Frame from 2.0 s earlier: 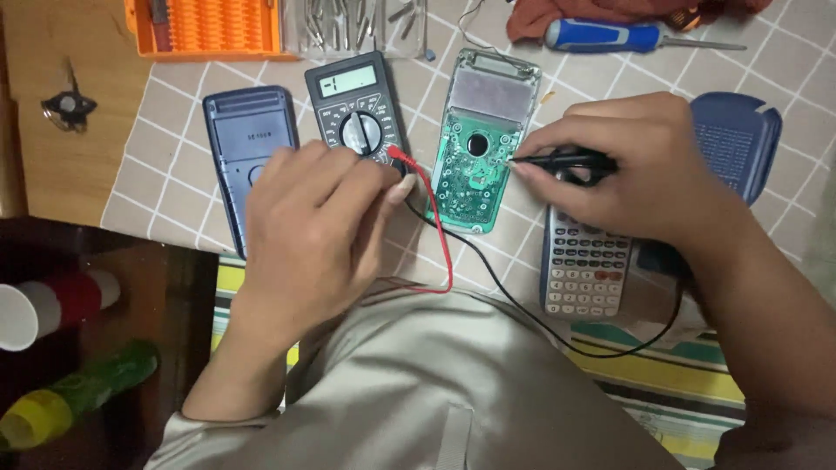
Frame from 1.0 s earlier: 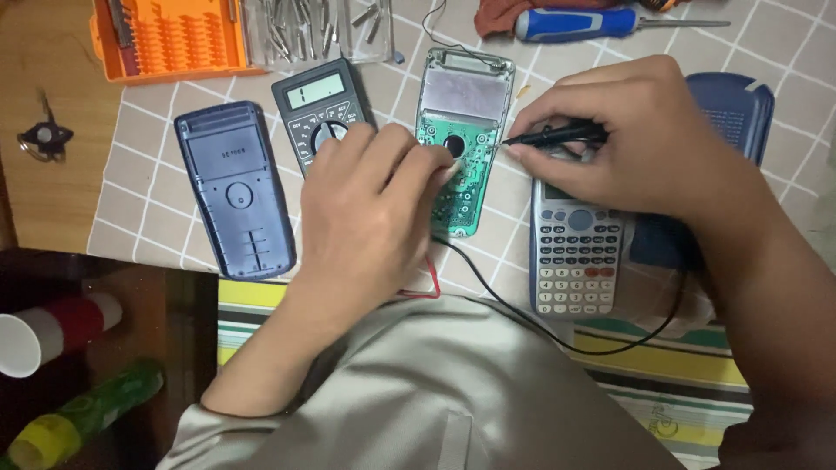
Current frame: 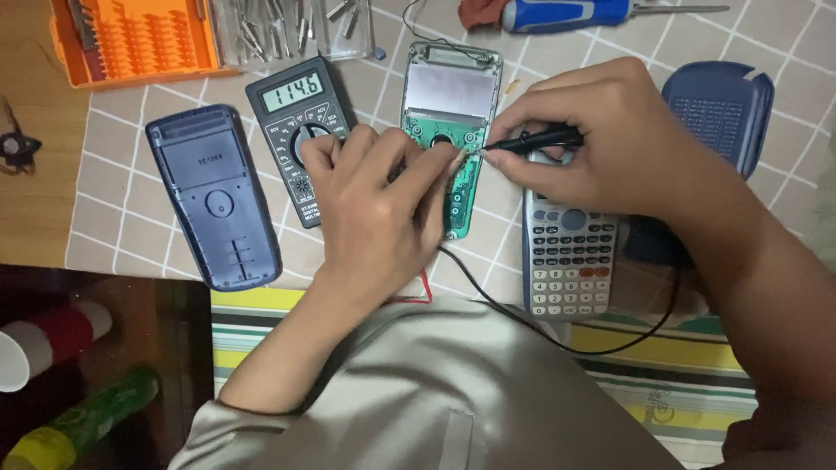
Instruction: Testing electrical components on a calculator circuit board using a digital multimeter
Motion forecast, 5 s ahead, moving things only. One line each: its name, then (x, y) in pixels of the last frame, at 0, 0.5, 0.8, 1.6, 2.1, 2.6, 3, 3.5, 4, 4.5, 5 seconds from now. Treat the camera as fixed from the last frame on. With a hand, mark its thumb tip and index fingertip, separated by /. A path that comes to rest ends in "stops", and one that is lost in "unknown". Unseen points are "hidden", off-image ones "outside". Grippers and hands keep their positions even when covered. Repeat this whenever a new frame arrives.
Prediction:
black multimeter probe: (536, 141) (535, 141) (536, 141) (536, 142) (536, 142) (535, 142) (535, 143) (537, 142) (530, 142) (518, 129) (488, 172)
red multimeter test lead: (426, 285) (423, 287) (422, 287) (423, 288) (422, 287) (423, 288) (423, 288) (422, 287) (433, 293) (409, 267) (405, 269)
left hand: (450, 150)/(453, 153) (448, 154)/(450, 161) (450, 153)/(449, 159) (450, 155)/(449, 161) (450, 153)/(449, 159) (451, 153)/(447, 159) (448, 153)/(447, 162) (447, 151)/(449, 161) (454, 167)/(461, 159) (370, 201)/(376, 202) (388, 202)/(390, 206)
right hand: (484, 160)/(491, 141) (484, 158)/(492, 144) (484, 159)/(493, 146) (482, 159)/(493, 145) (484, 156)/(491, 148) (483, 157)/(491, 147) (484, 158)/(492, 147) (485, 158)/(492, 150) (496, 151)/(487, 141) (473, 154)/(471, 125) (442, 196)/(445, 176)

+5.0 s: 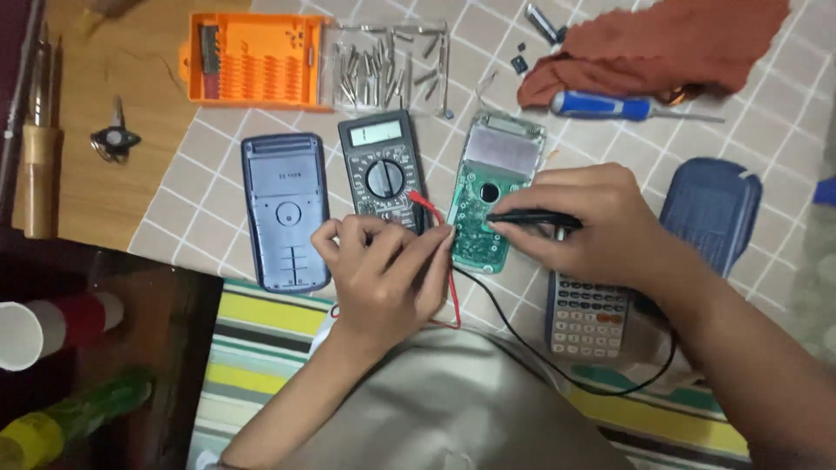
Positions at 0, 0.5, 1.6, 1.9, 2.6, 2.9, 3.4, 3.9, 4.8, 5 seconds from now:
black multimeter probe: (533, 218) (514, 230) stops
right hand: (490, 233)/(496, 216) (483, 239)/(484, 227) (480, 240)/(481, 228) (478, 241)/(478, 224) stops

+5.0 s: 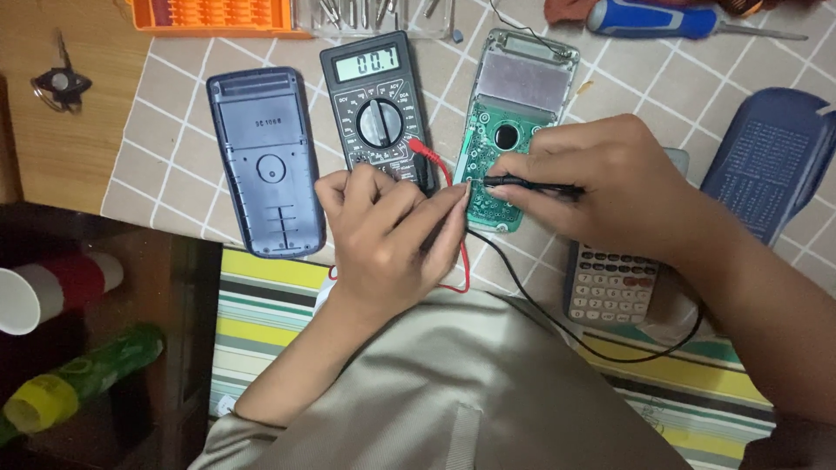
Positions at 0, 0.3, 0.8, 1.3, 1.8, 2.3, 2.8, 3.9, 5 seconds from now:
black multimeter probe: (533, 185) (532, 185) (532, 185) (531, 186) (532, 185) (531, 185) (551, 174) (573, 161) (566, 159)
left hand: (464, 187)/(461, 196) (462, 187)/(460, 196) (462, 187)/(460, 196) (461, 185)/(461, 197) (461, 185)/(462, 194) (462, 183)/(459, 192) (465, 188)/(462, 190) (463, 148)/(469, 150) (472, 152)/(484, 162)
right hand: (492, 198)/(491, 175) (491, 198)/(489, 177) (492, 196)/(492, 176) (491, 196)/(492, 176) (489, 198)/(490, 176) (489, 194)/(492, 178) (501, 183)/(507, 170) (518, 178)/(538, 159) (512, 178)/(535, 158)

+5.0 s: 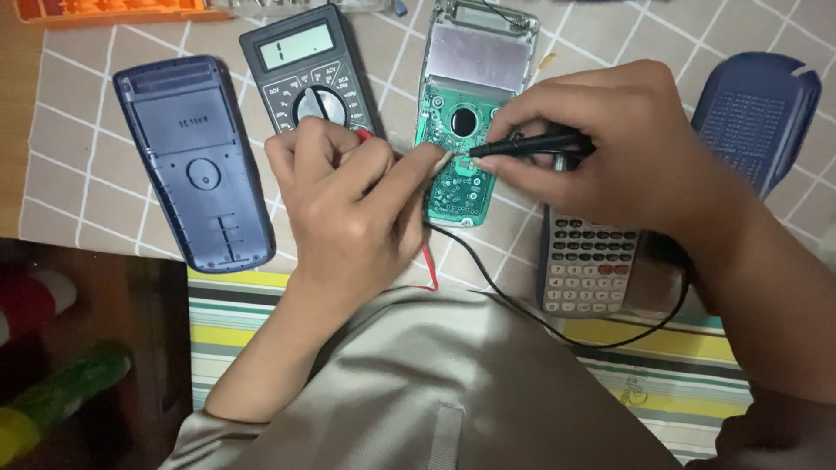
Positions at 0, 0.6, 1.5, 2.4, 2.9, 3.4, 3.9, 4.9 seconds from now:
left hand: (423, 145)/(438, 155) (423, 148)/(439, 151) (424, 143)/(436, 149) (434, 142)/(436, 149) (452, 149)/(439, 160) stops

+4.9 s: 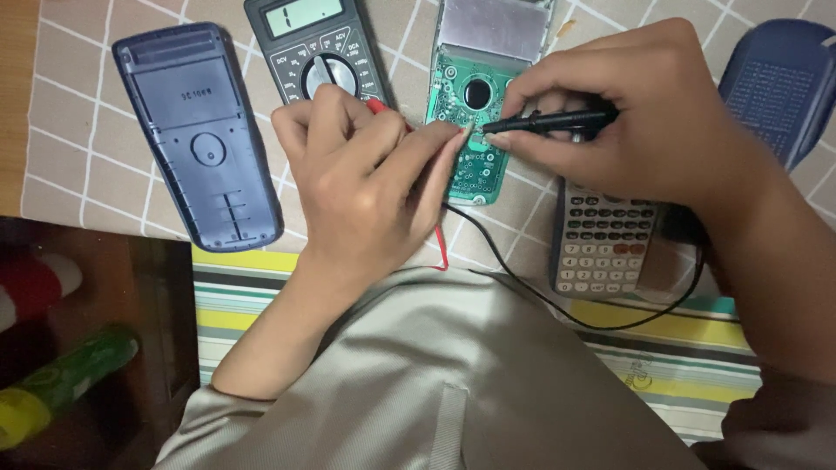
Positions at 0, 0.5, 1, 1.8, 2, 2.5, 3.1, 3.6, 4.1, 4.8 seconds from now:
left hand: (462, 121)/(452, 134) (461, 121)/(451, 134) (460, 119)/(449, 135) (460, 119)/(449, 135) (463, 119)/(448, 135) (460, 126)/(451, 132) (442, 136)/(453, 134) stops

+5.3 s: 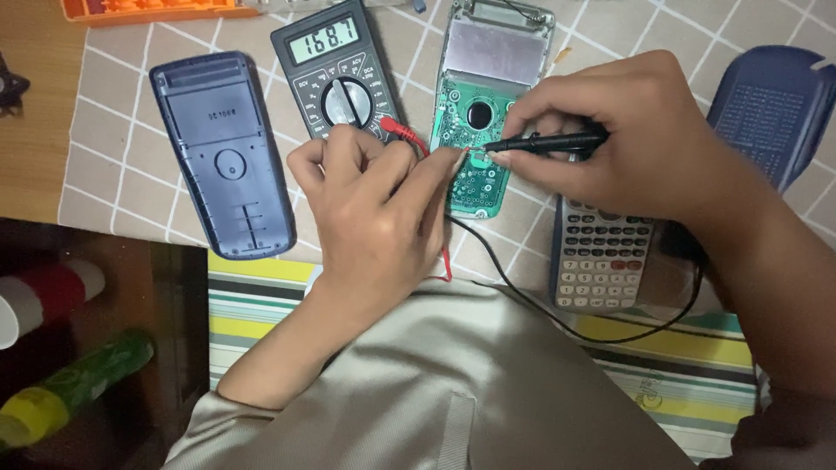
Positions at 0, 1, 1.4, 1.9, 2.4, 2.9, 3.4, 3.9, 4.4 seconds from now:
black multimeter probe: (545, 142) (545, 143) (546, 142) (545, 142) (545, 142) (554, 139) stops
left hand: (446, 144)/(455, 153) (448, 146)/(452, 154) (448, 145)/(453, 153) (449, 147)/(454, 155) (447, 148)/(456, 153) (455, 156)/(462, 158) (460, 157)/(469, 160) stops
right hand: (492, 165)/(510, 137) (493, 164)/(510, 135) (494, 164)/(512, 135) (493, 164)/(511, 135) (492, 161)/(509, 135) (500, 163)/(521, 137) (510, 164)/(526, 142) stops

